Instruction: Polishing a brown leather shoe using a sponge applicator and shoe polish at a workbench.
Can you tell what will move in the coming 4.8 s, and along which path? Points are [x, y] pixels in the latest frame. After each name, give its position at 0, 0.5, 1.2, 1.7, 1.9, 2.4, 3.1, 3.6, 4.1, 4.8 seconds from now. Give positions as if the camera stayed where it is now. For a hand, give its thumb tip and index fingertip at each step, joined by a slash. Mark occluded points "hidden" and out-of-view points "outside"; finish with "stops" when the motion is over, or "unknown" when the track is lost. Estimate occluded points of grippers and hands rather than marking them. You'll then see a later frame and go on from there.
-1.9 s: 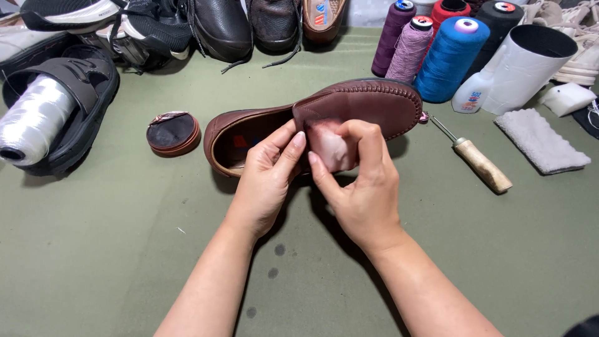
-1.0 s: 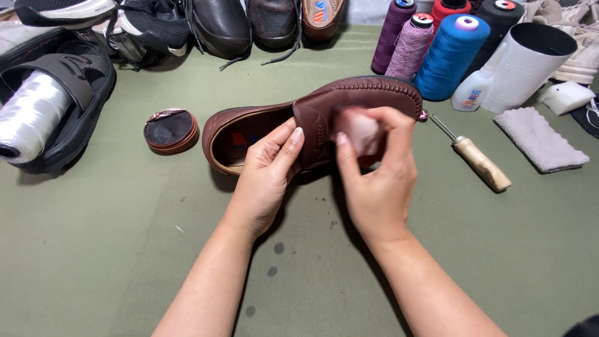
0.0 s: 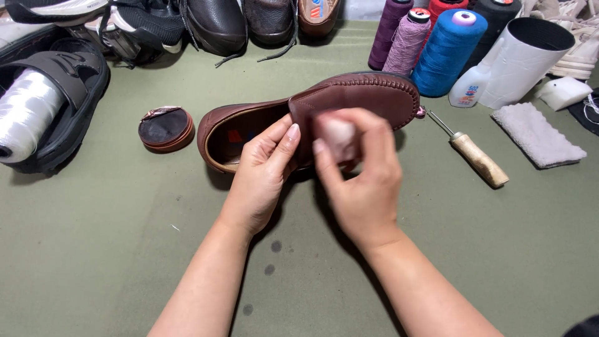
polish-stained white sponge: [337, 136] [349, 130] [350, 129] [323, 140] [344, 133] [347, 133] [341, 135] [341, 137] [324, 143] [325, 141]
right hand: [321, 142]/[337, 119] [334, 135]/[354, 113] [338, 134]/[358, 112] [310, 150]/[326, 122] [330, 140]/[346, 116] [333, 140]/[350, 113] [329, 142]/[341, 116] [329, 143]/[339, 119] [313, 152]/[325, 123] [314, 149]/[326, 121]

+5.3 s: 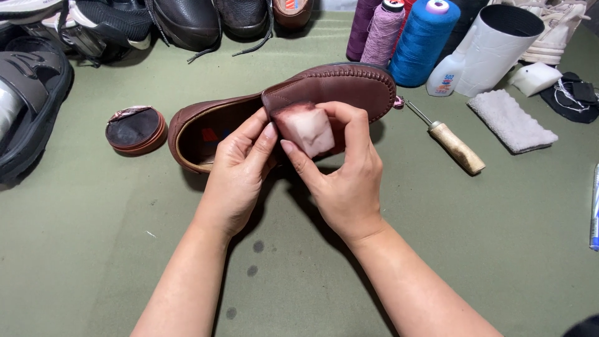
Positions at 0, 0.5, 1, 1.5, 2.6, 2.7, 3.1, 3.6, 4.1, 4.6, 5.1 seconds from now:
brown leather loafer: [277, 105] [285, 112] [283, 114] [284, 114] [284, 117] [281, 115] [285, 120] [284, 123] [285, 123] [287, 120] [282, 112]
polish-stained white sponge: [306, 130] [336, 111] [324, 119] [328, 119] [329, 112] [315, 119] [364, 102] [328, 122] [338, 117] [384, 100] [313, 141]
left hand: [276, 128]/[289, 97] [278, 129]/[285, 103] [275, 126]/[300, 102] [277, 125]/[302, 104] [277, 126]/[299, 106] [277, 126]/[302, 106] [274, 124]/[304, 118] [265, 120]/[298, 139] [266, 122]/[304, 127] [279, 131]/[306, 114] [277, 125]/[302, 109]
right hand: [288, 142]/[322, 112] [321, 121]/[363, 86] [311, 127]/[329, 101] [315, 125]/[326, 102] [316, 124]/[348, 112] [301, 135]/[333, 119] [350, 113]/[395, 82] [310, 131]/[340, 98] [322, 127]/[349, 96] [373, 108]/[407, 90] [302, 154]/[320, 125]

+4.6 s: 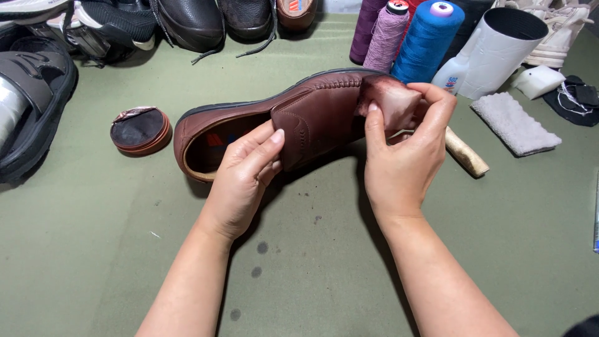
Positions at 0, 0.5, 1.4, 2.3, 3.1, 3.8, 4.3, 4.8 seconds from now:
brown leather loafer: [291, 122] [287, 114] [288, 117] [288, 116] [291, 123] [293, 124] [292, 126] [286, 134]
polish-stained white sponge: [388, 103] [317, 143] [326, 142] [363, 120] [345, 125] [383, 109] [430, 106] [424, 108]
left hand: [284, 133]/[310, 116] [281, 127]/[306, 111] [278, 126]/[306, 108] [276, 122]/[304, 108] [280, 128]/[306, 125] [280, 129]/[314, 129] [296, 136]/[254, 169] [300, 144]/[306, 149]
right hand: [377, 111]/[412, 92] [306, 156]/[324, 127] [320, 160]/[340, 131] [356, 136]/[372, 109] [337, 141]/[356, 110] [369, 117]/[398, 97] [414, 109]/[446, 105] [408, 110]/[437, 105]

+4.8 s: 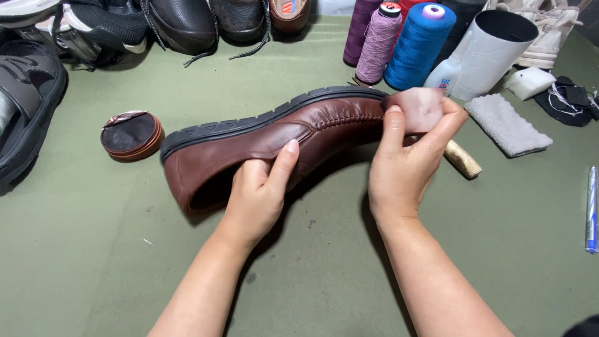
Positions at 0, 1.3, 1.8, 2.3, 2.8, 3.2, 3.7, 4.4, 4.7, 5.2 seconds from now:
polish-stained white sponge: [416, 110] [398, 109] [392, 109] [399, 106] [388, 112] [410, 111] [403, 112] [335, 134] [395, 116] [412, 118]
left hand: [292, 146]/[299, 151] [302, 154]/[310, 141] [301, 149]/[309, 134] [301, 149]/[311, 159] [310, 162]/[320, 159] [311, 164]/[319, 165] [309, 163]/[319, 161] [307, 164]/[316, 148] [311, 166]/[320, 154] [318, 179]/[302, 153]
right hand: [400, 112]/[428, 107] [384, 105]/[414, 106] [376, 109]/[408, 104] [385, 108]/[421, 91] [369, 109]/[404, 99] [395, 107]/[431, 107] [386, 104]/[420, 107] [314, 135]/[346, 112] [381, 110]/[413, 109] [395, 115]/[430, 114]

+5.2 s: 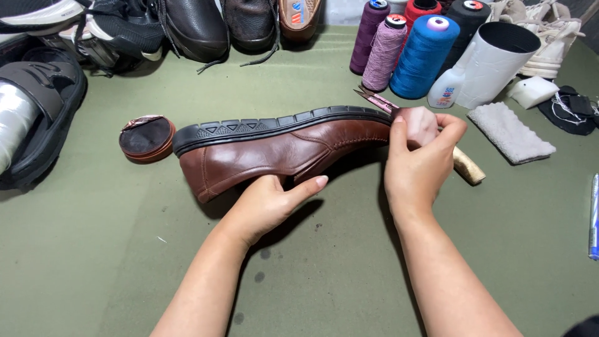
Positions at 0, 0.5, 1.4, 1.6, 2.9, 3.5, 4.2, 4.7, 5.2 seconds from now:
brown leather loafer: [285, 148] [283, 141] [294, 142] [294, 138] stops
polish-stained white sponge: [416, 125] [411, 123] [437, 121] [436, 119] [390, 134] [333, 147] [359, 139] [398, 124] [397, 120]
left hand: [326, 182]/[311, 158] [293, 186]/[294, 195] [317, 179]/[304, 166] [315, 164]/[281, 136] [302, 161]/[285, 138] [218, 124]/[180, 113] [219, 124]/[195, 114] stops
right hand: [400, 123]/[434, 121] [394, 120]/[432, 111] [430, 111]/[450, 125] [427, 110]/[448, 124] [368, 127]/[396, 116] [310, 151]/[328, 123] [338, 136]/[359, 115] [390, 115]/[414, 110] [405, 109]/[401, 128]

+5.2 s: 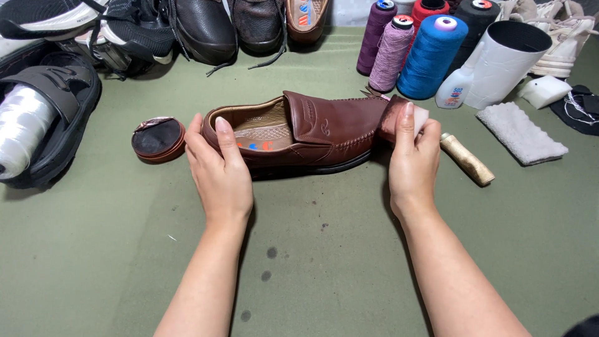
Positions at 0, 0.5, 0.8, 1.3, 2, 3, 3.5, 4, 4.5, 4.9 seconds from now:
brown leather loafer: [299, 134] [305, 135] [305, 142] [308, 146] [310, 142] [317, 138] [317, 136] [319, 136] [314, 138] [311, 138]
polish-stained white sponge: [403, 120] [424, 117] [441, 114] [435, 118] [445, 117] [448, 114] [361, 139] [394, 129] [355, 145] [344, 145]
left hand: [221, 124]/[201, 117] [244, 124]/[214, 112] [211, 115]/[210, 126] [219, 116]/[198, 128] [238, 123]/[217, 123] [223, 117]/[233, 117] [220, 117]/[233, 124] stops
right hand: [411, 109]/[407, 128] [437, 106]/[428, 126] [460, 107]/[447, 122] [449, 108]/[440, 131] [451, 106]/[448, 130] [449, 103]/[464, 125] [347, 139]/[379, 126] [375, 127]/[411, 109] [332, 143]/[363, 126] [326, 150]/[353, 125]

